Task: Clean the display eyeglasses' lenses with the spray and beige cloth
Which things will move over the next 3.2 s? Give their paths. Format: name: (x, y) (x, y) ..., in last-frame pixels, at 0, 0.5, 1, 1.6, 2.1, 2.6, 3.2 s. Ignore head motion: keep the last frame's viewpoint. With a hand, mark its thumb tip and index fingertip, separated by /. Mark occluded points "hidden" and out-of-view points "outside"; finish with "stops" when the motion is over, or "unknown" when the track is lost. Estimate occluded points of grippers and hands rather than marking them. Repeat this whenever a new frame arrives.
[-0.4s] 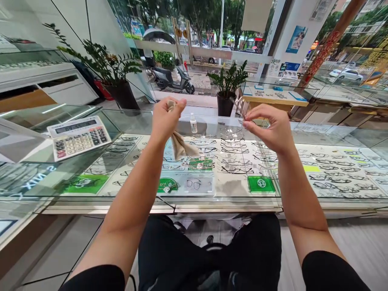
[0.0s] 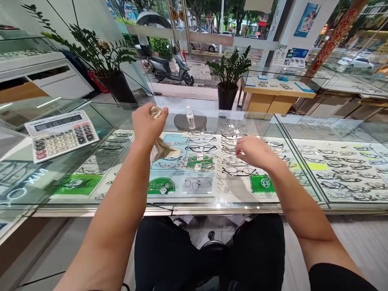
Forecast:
beige cleaning cloth: (161, 145) (163, 147) (169, 152) (145, 170) (189, 183) (193, 182) (196, 182)
dark-frame eyeglasses: (233, 135) (233, 135) (233, 135) (234, 139) (223, 139) (221, 136) (228, 139)
left hand: (170, 107)/(160, 118) (172, 111)/(164, 120) (186, 129)/(168, 130) (126, 192)/(132, 163) (220, 140)/(212, 151) (225, 148)/(217, 146) (226, 146)/(221, 149)
right hand: (241, 153)/(239, 157) (240, 153)/(241, 158) (240, 146)/(240, 148) (245, 141)/(242, 145) (229, 141)/(224, 140) (228, 140)/(227, 138) (230, 141)/(233, 143)

